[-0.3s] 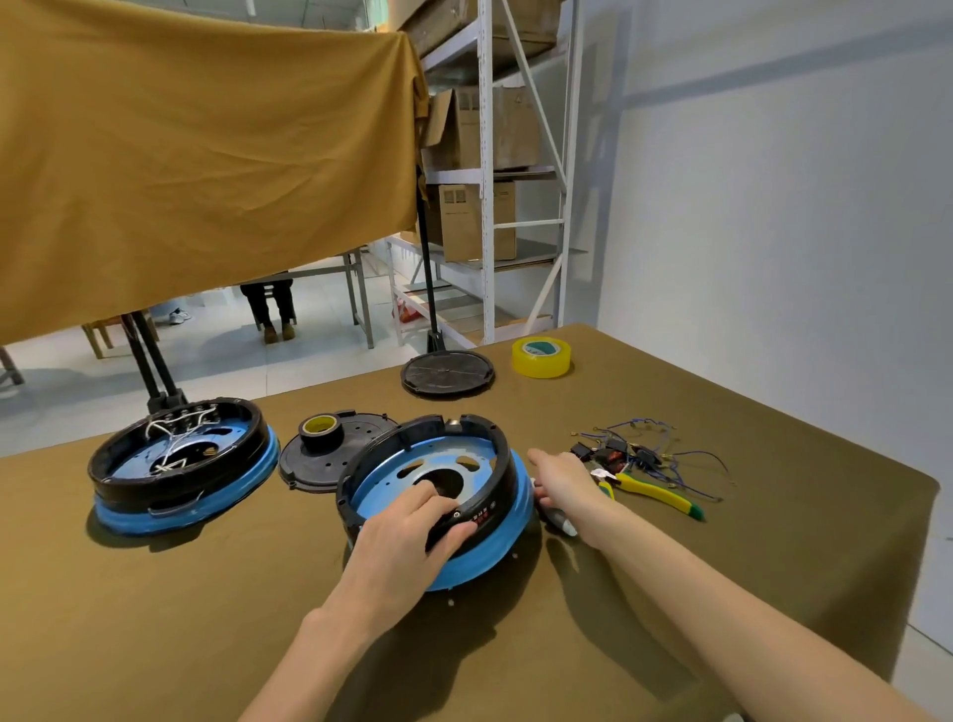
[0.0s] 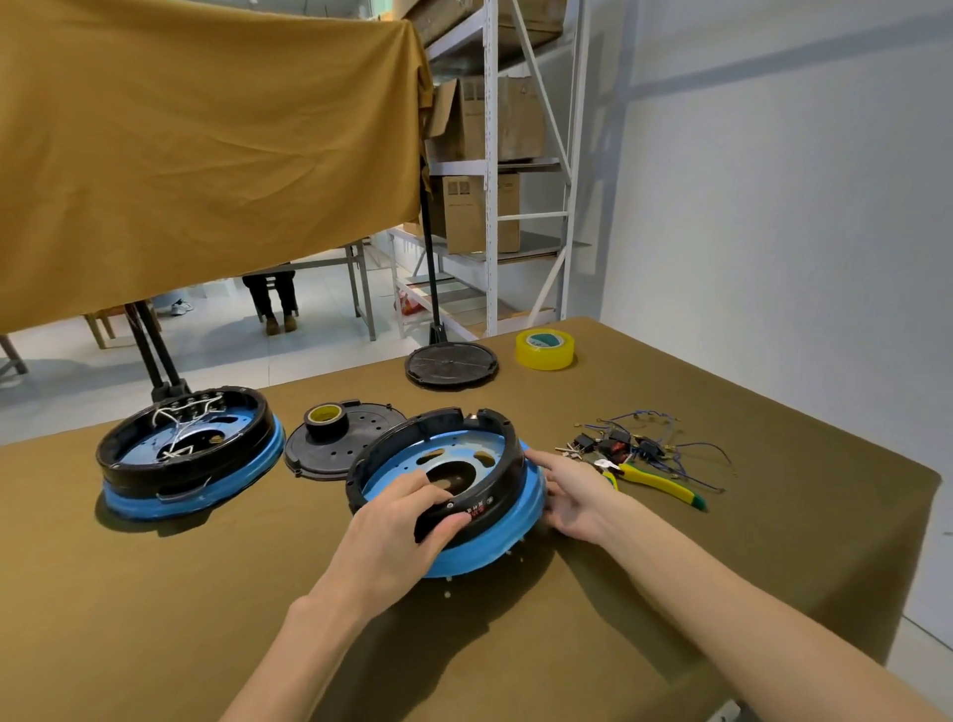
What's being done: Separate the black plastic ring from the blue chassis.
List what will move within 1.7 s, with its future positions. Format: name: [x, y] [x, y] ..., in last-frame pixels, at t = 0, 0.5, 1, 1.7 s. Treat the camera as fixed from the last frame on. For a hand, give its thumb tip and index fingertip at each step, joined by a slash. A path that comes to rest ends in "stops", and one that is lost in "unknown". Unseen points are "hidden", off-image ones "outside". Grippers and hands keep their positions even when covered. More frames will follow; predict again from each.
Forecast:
black plastic ring: [436, 473] [407, 505] [395, 510] [395, 496]
round blue chassis plate: [451, 496] [506, 507] [531, 527] [532, 523]
left hand: [465, 517]/[461, 496] [470, 540]/[459, 526] [446, 544]/[428, 537] [441, 532]/[416, 546]
right hand: [519, 459]/[517, 461] [556, 476]/[588, 490] [572, 485]/[611, 457] [576, 483]/[587, 452]

